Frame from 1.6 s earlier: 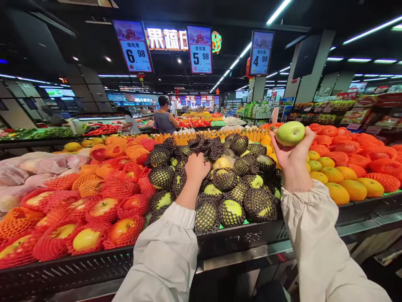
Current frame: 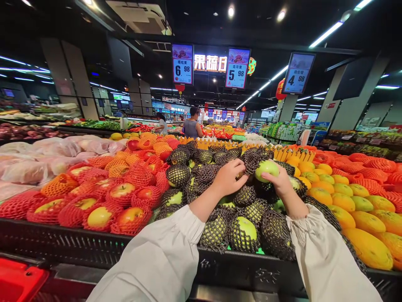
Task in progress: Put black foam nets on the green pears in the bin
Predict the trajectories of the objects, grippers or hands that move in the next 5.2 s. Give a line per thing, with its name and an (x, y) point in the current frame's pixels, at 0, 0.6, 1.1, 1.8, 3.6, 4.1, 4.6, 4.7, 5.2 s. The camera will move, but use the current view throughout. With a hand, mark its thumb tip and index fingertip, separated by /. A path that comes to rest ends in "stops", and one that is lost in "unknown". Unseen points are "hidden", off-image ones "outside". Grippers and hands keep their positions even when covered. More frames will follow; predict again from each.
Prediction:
green pear: (267, 171) (261, 174) (267, 166) (248, 172) (232, 167) (230, 165) (226, 158) stops
black foam net: (252, 160) (253, 164) (261, 163) (244, 171) (231, 165) (231, 165) (227, 158) stops
black foam net: hidden hidden hidden hidden (256, 171) (280, 164) (250, 168) (244, 169) (253, 165)
left hand: (246, 175)/(245, 177) (243, 176)/(246, 169) (249, 180)/(250, 177) (251, 183)/(243, 160) (234, 174)/(238, 160) (233, 169)/(231, 160) (230, 163)/(226, 148) (230, 163)/(225, 147) (230, 164)/(225, 152)
right hand: (259, 174)/(262, 166) (249, 187)/(257, 168) (255, 172)/(264, 164) (255, 171)/(251, 169) (257, 189)/(260, 160) (274, 167)/(280, 156) unknown

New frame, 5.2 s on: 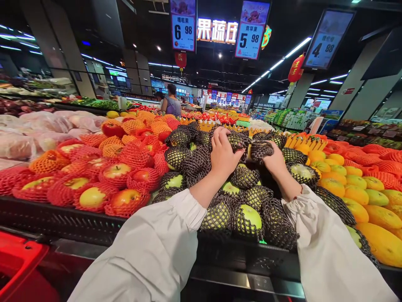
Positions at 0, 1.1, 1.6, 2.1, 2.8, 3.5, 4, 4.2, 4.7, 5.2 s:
yellow pear in clear wrap: hidden (245, 146) (263, 172) (255, 161) (249, 154) (228, 137) (242, 149) (242, 147) (243, 151) (251, 152)
black foam net: (261, 151) (271, 147) (276, 150) (265, 142) (270, 146) (263, 148) (262, 152) (261, 154) (262, 154) (255, 153)
left hand: (237, 148)/(231, 133) (248, 158)/(243, 133) (264, 190)/(271, 160) (262, 176)/(254, 156) (258, 167)/(245, 148) (242, 142)/(219, 131) (246, 148)/(235, 139) (251, 150)/(242, 143) (250, 157)/(249, 145) (249, 152)/(247, 146)
right hand: (256, 157)/(256, 145) (261, 150)/(262, 145) (280, 150)/(280, 146) (260, 151)/(263, 145) (281, 135)/(269, 141) (263, 145)/(261, 150) unknown

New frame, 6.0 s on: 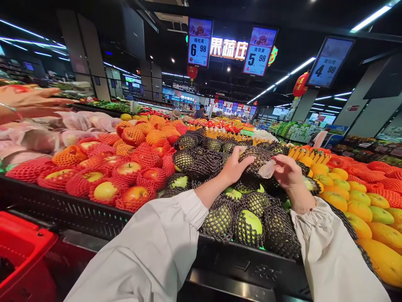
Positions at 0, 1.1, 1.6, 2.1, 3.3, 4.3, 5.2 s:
yellow pear in clear wrap: (254, 160) (251, 160) (237, 143) (228, 147) (222, 149) (214, 149) (211, 153)
black foam net: (257, 160) (253, 160) (238, 142) (229, 146) (223, 148) (214, 148) (211, 153)
green pear in black net: hidden hidden (272, 177) (271, 179) (316, 153) (274, 175) hidden
left hand: (253, 157)/(248, 152) (250, 157)/(247, 146) (241, 151)/(228, 135) (232, 155)/(224, 136) (228, 152)/(214, 140) (230, 159)/(210, 145) (249, 189)/(259, 175)
right hand: (275, 157)/(276, 159) (254, 167)/(257, 166) (266, 168)/(270, 164) (266, 176)/(272, 167) (305, 148)/(319, 150) (264, 180)/(274, 169) (271, 177)/(259, 177)

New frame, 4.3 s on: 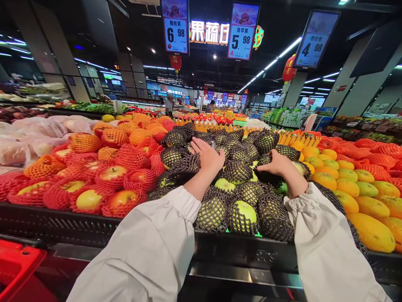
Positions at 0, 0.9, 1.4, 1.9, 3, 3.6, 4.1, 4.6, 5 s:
green pear in black net: (237, 172) (242, 170) (239, 154) (239, 153) (242, 170) stops
green pear: hidden hidden (246, 177) (245, 175) (263, 164) (253, 151) (247, 150) (236, 144) (228, 140)
black foam net: hidden hidden hidden hidden hidden hidden (193, 167) (211, 141) (257, 140)
left hand: (222, 151)/(199, 139) (242, 180)/(251, 164) (241, 161)/(242, 144) (241, 161)/(240, 144) (250, 174)/(243, 157) (252, 166)/(242, 159) (250, 163)/(247, 140) unknown
right hand: (257, 169)/(267, 157) (263, 165)/(252, 166) (250, 171)/(251, 170) (242, 180)/(253, 171) (260, 165)/(262, 160) (249, 154)/(259, 147) (244, 158)/(246, 144) (217, 135)/(221, 136) (252, 141)/(259, 134)

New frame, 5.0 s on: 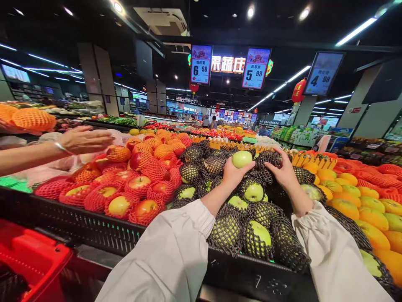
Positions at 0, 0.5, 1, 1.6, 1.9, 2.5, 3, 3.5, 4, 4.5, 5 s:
green pear: (242, 159) (250, 168) (250, 169) (250, 168) (248, 166) (245, 165) (250, 170) (241, 162) (234, 157) (249, 165) (250, 166)
black foam net: (269, 161) (271, 160) (269, 162) (267, 160) (265, 160) (263, 161) (266, 166) (267, 163) (259, 166) (264, 165) (256, 165)
left hand: (255, 163)/(241, 157) (259, 169)/(255, 164) (258, 169)/(257, 166) (252, 164)/(255, 166) (250, 163)/(252, 164) (241, 161)/(245, 159) (248, 166)/(253, 167) (241, 156)/(243, 159) (232, 151)/(230, 155) (258, 167)/(251, 156) (252, 166)/(250, 162)
right hand: (265, 163)/(271, 155) (265, 161)/(267, 165) (265, 163)/(267, 166) (262, 166)/(266, 165) (262, 164)/(263, 168) (256, 172)/(256, 173) (254, 176)/(254, 171) (275, 166)/(265, 162) (271, 169)/(251, 169) (276, 165)/(252, 167) (267, 167)/(265, 165)

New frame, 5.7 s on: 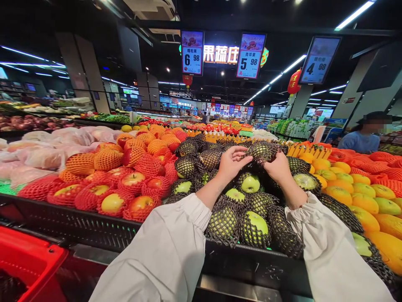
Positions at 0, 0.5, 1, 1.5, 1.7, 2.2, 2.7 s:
green pear: (259, 153) (253, 159) (255, 161) (241, 153) (240, 152) (253, 160) (299, 147)
black foam net: (262, 152) (255, 159) (258, 159) (243, 151) (242, 151) (257, 160) (299, 145)
left hand: (253, 158)/(245, 150) (239, 159)/(249, 151) (254, 173)/(256, 148) (253, 161)/(236, 147) (252, 160)/(233, 147) (253, 173)/(251, 147) (249, 166)/(246, 141)
right hand: (257, 160)/(261, 153) (252, 167)/(254, 154) (253, 167)/(257, 152) (273, 148)/(262, 149) (278, 149)/(268, 142) (251, 170)/(248, 150) (282, 147)/(306, 137)

